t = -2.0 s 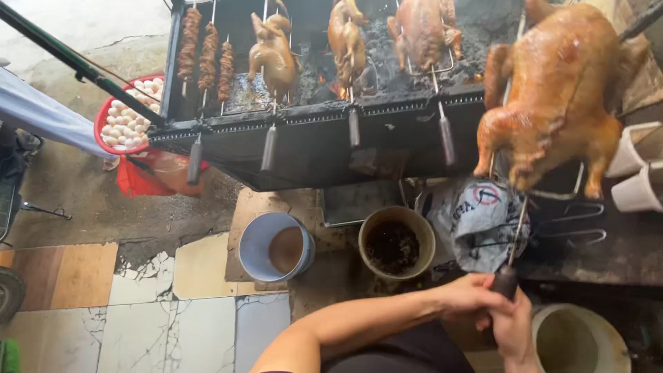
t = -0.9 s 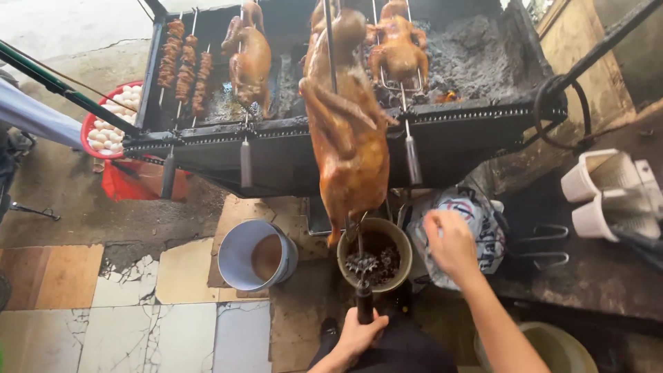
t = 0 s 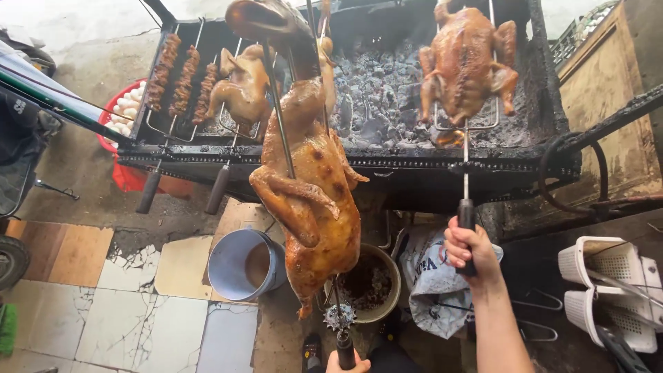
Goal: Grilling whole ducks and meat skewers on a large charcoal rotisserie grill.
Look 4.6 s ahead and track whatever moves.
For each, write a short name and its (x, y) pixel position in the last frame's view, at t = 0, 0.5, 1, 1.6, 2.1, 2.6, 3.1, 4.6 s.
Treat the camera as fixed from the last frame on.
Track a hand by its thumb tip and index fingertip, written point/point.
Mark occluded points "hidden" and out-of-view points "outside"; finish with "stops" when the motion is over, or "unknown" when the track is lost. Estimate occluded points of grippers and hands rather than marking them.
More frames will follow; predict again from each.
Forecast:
large golden-brown duck on a spit: (309, 192) (310, 194) (305, 180) (307, 155) (305, 180) (311, 183) (314, 186) (307, 189)
reddish-brown duck on a spit: (465, 64) (500, 76) (505, 82) (466, 98) (466, 98) (466, 98) (466, 98) hidden
metal tongs: (624, 285) (624, 285) (624, 285) (624, 285) hidden hidden hidden outside
black-handled knife: hidden hidden hidden hidden hidden (345, 278) (319, 307) (549, 312)
left hand: (368, 364)/(356, 366) (372, 364)/(359, 364) (371, 366)/(357, 363) outside outside outside outside outside
right hand: (457, 231)/(460, 235) (490, 218)/(498, 219) (496, 213)/(515, 212) (610, 334)/(639, 341) unknown

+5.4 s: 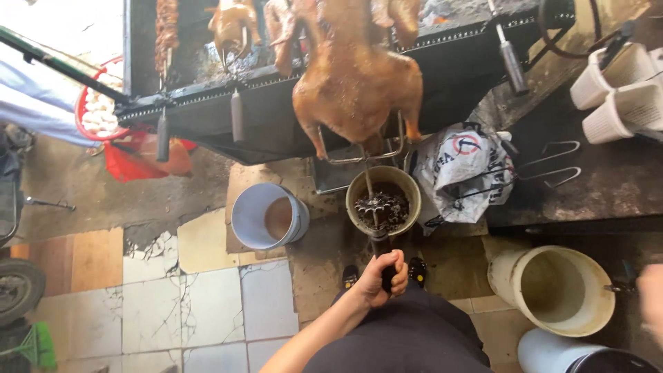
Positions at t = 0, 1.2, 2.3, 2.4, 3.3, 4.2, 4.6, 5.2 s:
large golden-brown duck on a spit: (352, 67) (350, 73) (356, 74) (356, 76) (349, 69) (349, 52) (353, 50) (355, 46)
metal tongs: hidden (400, 205) (407, 202) (411, 206) (415, 227) (411, 219) (417, 205) (418, 229)
left hand: (395, 252)/(393, 270) (380, 268)/(381, 291) (387, 267)/(387, 289) stops
right hand: (589, 235)/(634, 197) (398, 220)/(402, 215) (412, 216)/(421, 214) (416, 227)/(424, 225) (403, 212)/(405, 202) (403, 218)/(403, 208) (417, 214)/(419, 197) (407, 210)/(404, 201)

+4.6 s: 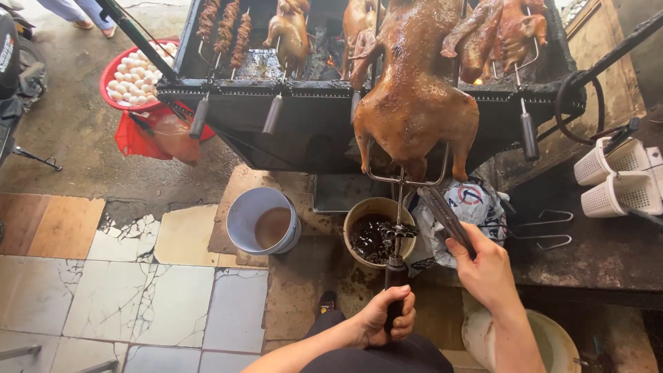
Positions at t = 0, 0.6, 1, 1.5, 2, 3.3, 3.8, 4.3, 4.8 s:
large golden-brown duck on a spit: (416, 88) (419, 85) (412, 93) (414, 100) (412, 99) (401, 95) (402, 92) (407, 98) (429, 101)
metal tongs: (454, 230) (451, 253) (460, 259) (456, 263) (451, 251) outside outside (650, 181) (650, 181)
left hand: (406, 285)/(401, 310) (407, 285)/(400, 307) (409, 288)/(401, 308) (410, 287)/(404, 307) (412, 286)/(407, 308) (414, 273)/(407, 286) (421, 282)/(414, 295) (426, 289)/(415, 295) (420, 309)/(434, 287)
right hand: (449, 240)/(451, 226) (438, 235)/(435, 228) (441, 235)/(425, 236) (438, 242)/(429, 239) (436, 235)/(431, 244) outside (660, 174)/outside (470, 253)/(478, 232) (408, 258)/(424, 257)

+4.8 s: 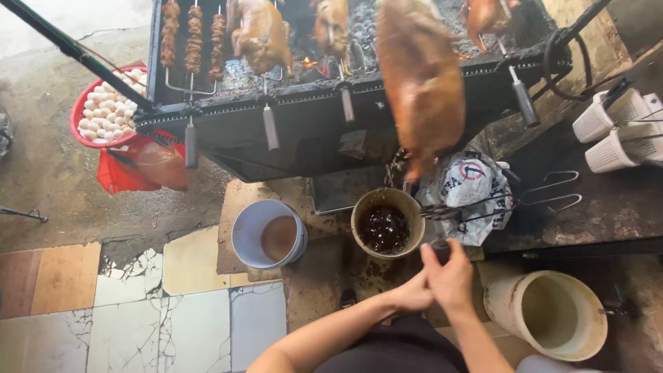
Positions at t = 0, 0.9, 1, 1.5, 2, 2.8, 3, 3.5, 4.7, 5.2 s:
large golden-brown duck on a spit: (420, 83) (391, 123) (403, 96) (414, 18) (408, 15) (405, 10) stops
pale golden duck on a spit: (261, 36) (261, 36) (261, 36) (261, 36) (261, 36) (261, 36) (261, 36) (240, 12) (234, 2) (397, 107)
small pale yellow duck on a spit: (331, 26) (331, 26) (331, 26) (331, 26) (331, 26) (331, 26) (338, 21) (317, 7) hidden (269, 35)
left hand: (444, 294)/(453, 269) (265, 314)/(264, 312) (298, 284)/(298, 278) (353, 305)/(350, 299) (358, 275)/(356, 268) (297, 187)/(320, 187) (252, 147)/(286, 150) (241, 101)/(244, 102) (241, 141)/(244, 141) (331, 324)/(336, 303)
right hand: (425, 247)/(440, 242) (410, 247)/(416, 249) (413, 228)/(419, 230) (422, 112)/(427, 114) (423, 100)/(411, 111) (373, 121)/(370, 134) (355, 116)/(360, 122) (344, 111)/(349, 115) (300, 131)/(294, 146) (308, 317)/(300, 279)

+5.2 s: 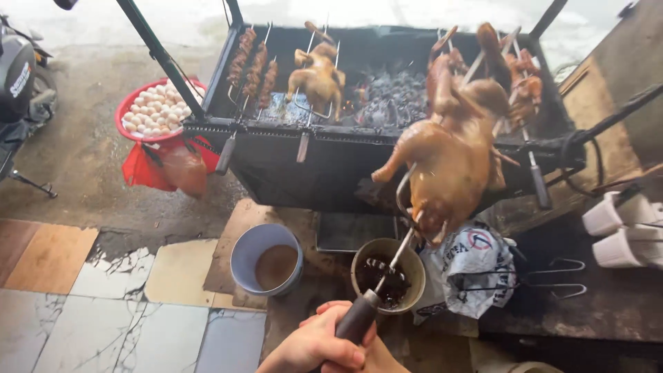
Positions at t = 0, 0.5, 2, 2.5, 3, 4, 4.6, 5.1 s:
pale golden duck on a spit: (452, 161) (526, 181) (439, 120) (468, 140) (498, 160) (482, 128) (477, 130) (472, 130)
black-handled knife: (627, 194) (627, 194) (627, 194) hidden hidden (519, 161) (531, 168) (540, 173)
left hand: (358, 356)/(363, 336) outside (433, 304)/(424, 307) unknown

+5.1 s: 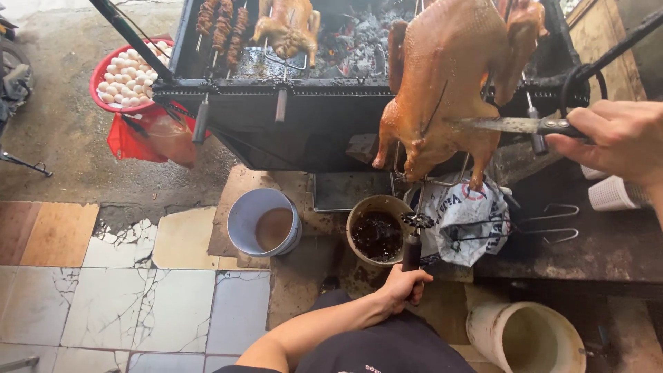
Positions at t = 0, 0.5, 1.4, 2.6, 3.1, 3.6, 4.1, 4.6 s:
pale golden duck on a spit: (448, 83) (452, 83) (453, 85) (414, 93) (422, 96) (421, 125) (406, 106) (374, 39)
black-handled knife: (513, 125) (539, 125) (455, 155) outside outside outside hidden hidden
left hand: (429, 277)/(418, 282) (427, 278)/(418, 281) (410, 265)/(414, 286) (405, 270)/(404, 287) (394, 247)/(438, 269) (429, 244)/(462, 263) (410, 215)/(439, 236) (268, 172)/(284, 173)
right hand: (552, 144)/(585, 137) (568, 122)/(596, 98) (454, 197)/(461, 197) outside (472, 261)/(477, 239) (450, 262)/(457, 260) (420, 223)/(426, 223) (377, 133)/(381, 135)

